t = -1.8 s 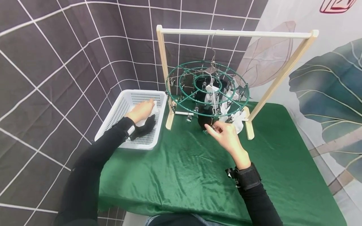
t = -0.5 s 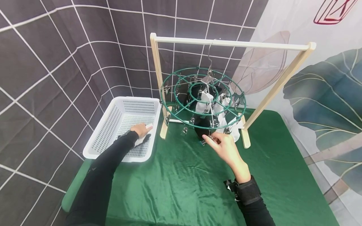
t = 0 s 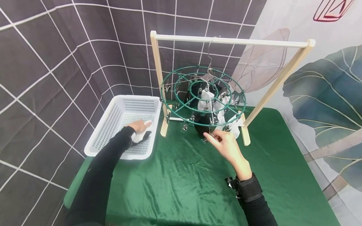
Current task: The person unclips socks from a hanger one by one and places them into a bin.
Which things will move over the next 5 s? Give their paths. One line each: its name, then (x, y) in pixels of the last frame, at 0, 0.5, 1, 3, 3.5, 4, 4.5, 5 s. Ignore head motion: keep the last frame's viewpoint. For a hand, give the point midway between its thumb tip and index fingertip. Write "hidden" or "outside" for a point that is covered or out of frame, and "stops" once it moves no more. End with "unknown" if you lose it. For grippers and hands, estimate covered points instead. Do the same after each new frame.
black sock: (201, 124) (201, 124) (201, 124) (190, 131) (189, 132) (173, 134) (145, 120) (140, 128)
left hand: (147, 123) (143, 98) (193, 118) (193, 124) (192, 122) (178, 124) (148, 115) (143, 127)
right hand: (213, 140) (213, 141) (212, 140) (208, 117) (209, 118) stops

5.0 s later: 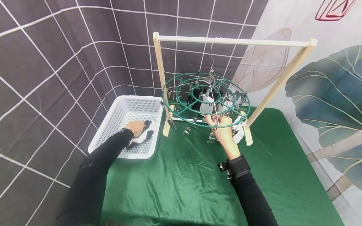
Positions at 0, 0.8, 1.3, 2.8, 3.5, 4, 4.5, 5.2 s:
black sock: (143, 127) (143, 126) (136, 131) (130, 136) stops
left hand: (145, 127) (143, 126) (145, 121) (197, 121) (190, 116) (207, 122) (210, 123) (185, 111)

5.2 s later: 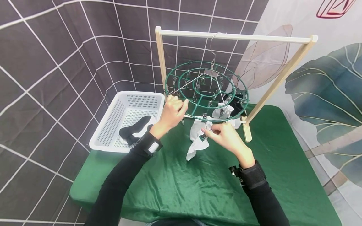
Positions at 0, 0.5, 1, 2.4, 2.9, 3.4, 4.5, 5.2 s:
white sock: (196, 146) (196, 146) (196, 146) (187, 140) (162, 124) (143, 129) (147, 125) (143, 126)
left hand: (187, 107) (184, 105) (168, 108) (191, 135) (167, 118) (151, 118) (150, 117) (148, 115)

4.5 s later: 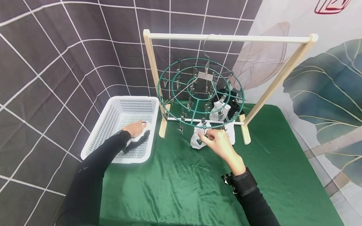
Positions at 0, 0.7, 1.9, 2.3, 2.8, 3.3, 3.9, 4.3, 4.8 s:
white sock: (141, 131) (138, 132) (129, 135) stops
white sock: (197, 139) (197, 139) (197, 139) (197, 139) (197, 139) (197, 139) (199, 151) (187, 148) (184, 146)
left hand: (144, 122) (142, 120) (187, 119) (186, 119) (185, 119) (159, 116) (202, 137) (196, 131) (194, 129)
right hand: (209, 139) (210, 138) (206, 144) (207, 125) (203, 126) (204, 127) (205, 127) (209, 128) (208, 128)

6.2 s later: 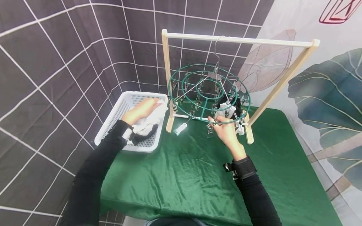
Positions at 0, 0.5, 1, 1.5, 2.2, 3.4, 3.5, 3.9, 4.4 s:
white sock: (156, 115) (152, 120) (153, 120) (152, 121) (144, 121) stops
left hand: (162, 104) (156, 111) (152, 113) (151, 115) (150, 107) (214, 120) (214, 121) (212, 122) (207, 120)
right hand: (216, 123) (216, 124) (216, 124) (216, 123) (216, 123) (218, 125) (218, 125) (219, 126) (228, 131)

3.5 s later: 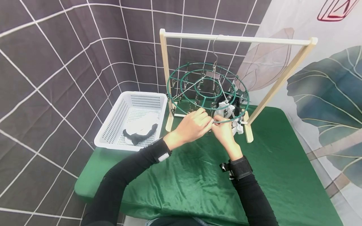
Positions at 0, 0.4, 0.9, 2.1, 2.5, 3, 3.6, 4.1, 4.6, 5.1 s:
white sock: (238, 127) (238, 127) (238, 127) (238, 127) (238, 127) (238, 127) (238, 127) (203, 144) (194, 141) (186, 138)
left hand: (213, 121) (211, 122) (206, 120) (196, 112) (202, 117) (188, 105) (177, 111) (203, 141) (200, 134) (191, 133)
right hand: (217, 125) (218, 125) (227, 130) (231, 128) (224, 132) (225, 134) (219, 133) stops

